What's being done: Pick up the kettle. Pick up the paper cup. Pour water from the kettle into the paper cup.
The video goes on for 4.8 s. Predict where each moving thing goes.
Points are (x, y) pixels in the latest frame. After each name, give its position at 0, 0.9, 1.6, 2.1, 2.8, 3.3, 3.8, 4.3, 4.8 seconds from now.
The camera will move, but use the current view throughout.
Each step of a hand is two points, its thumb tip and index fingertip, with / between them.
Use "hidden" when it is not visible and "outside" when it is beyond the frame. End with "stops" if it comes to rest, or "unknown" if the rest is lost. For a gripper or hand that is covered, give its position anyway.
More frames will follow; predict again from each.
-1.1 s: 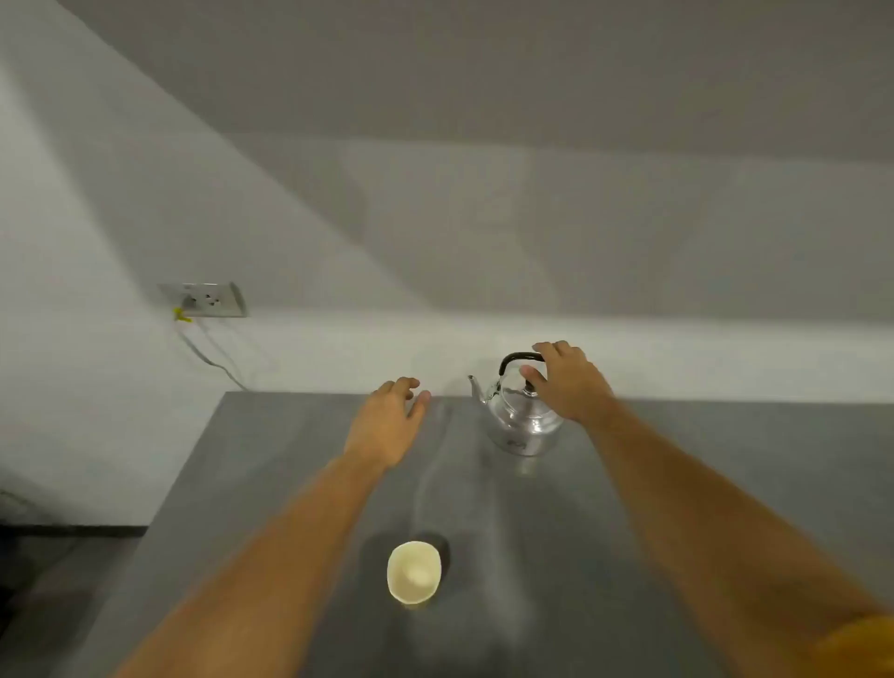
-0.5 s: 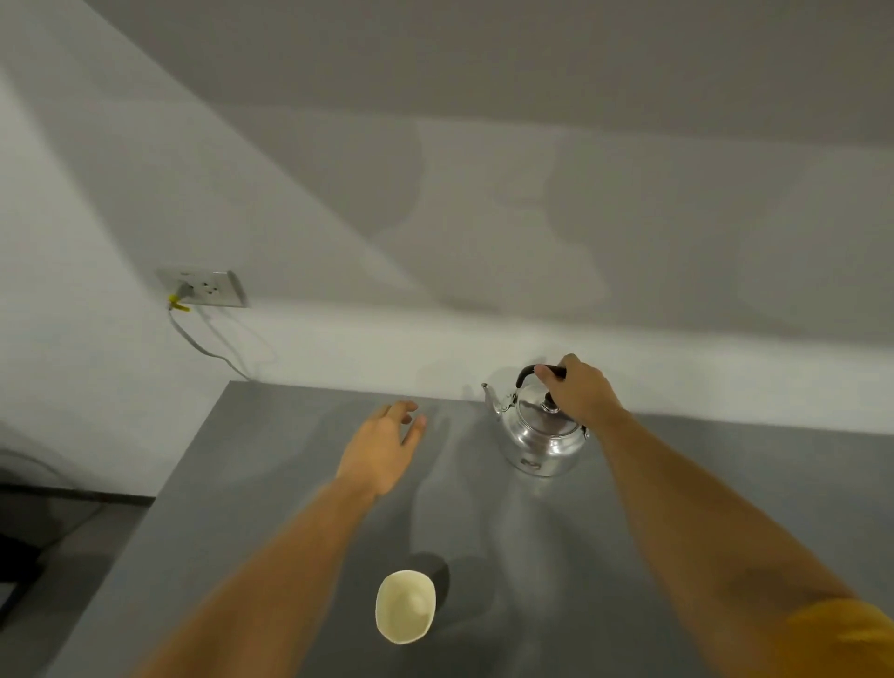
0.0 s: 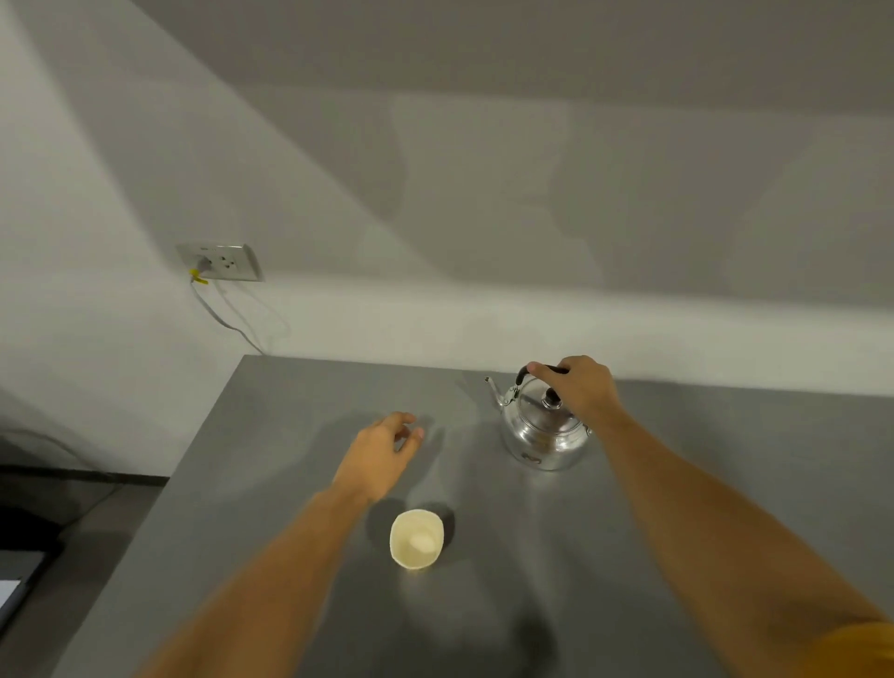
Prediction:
silver metal kettle with black handle: (545, 425) (538, 556) (523, 557) (536, 528) (536, 522) (533, 518) (535, 515) stops
left hand: (419, 431)/(414, 422) (451, 573)/(420, 525) (448, 571)/(418, 528) stops
right hand: (530, 363)/(560, 392) (505, 482)/(562, 508) (455, 499)/(509, 522) (438, 506)/(484, 512) (436, 504)/(479, 511) (431, 505)/(473, 514) (435, 505)/(475, 516) stops

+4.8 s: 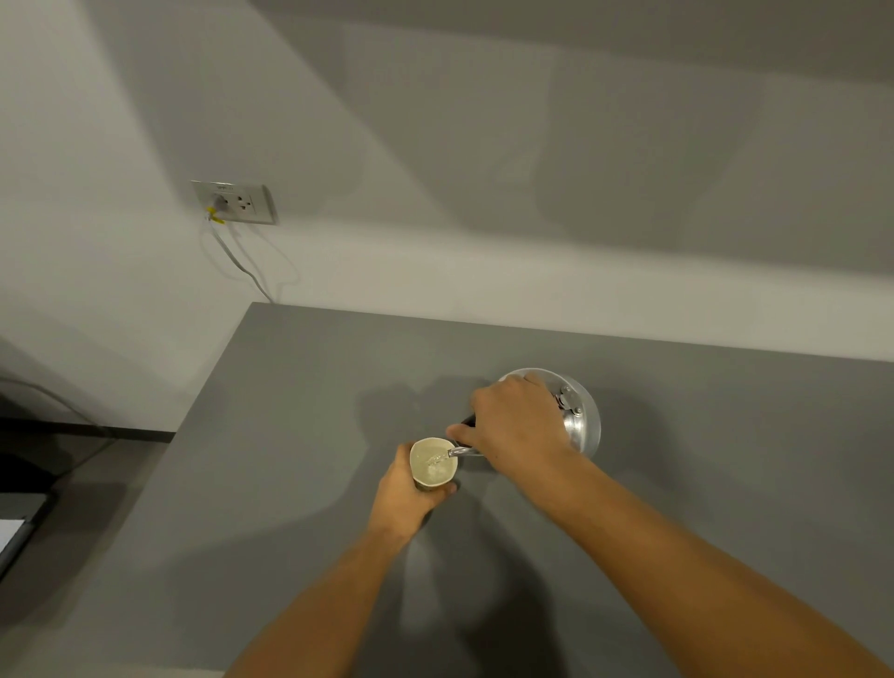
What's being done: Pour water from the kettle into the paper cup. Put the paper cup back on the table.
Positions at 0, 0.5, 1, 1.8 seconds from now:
silver metal kettle with black handle: (545, 422) (541, 437) (541, 458) (555, 363)
left hand: (457, 490)/(432, 456) (458, 489)/(432, 457) (464, 482)/(436, 438) (425, 392)/(414, 386)
right hand: (457, 419)/(494, 428) (467, 416)/(501, 423) (493, 403)/(539, 422) (543, 304)/(559, 332)

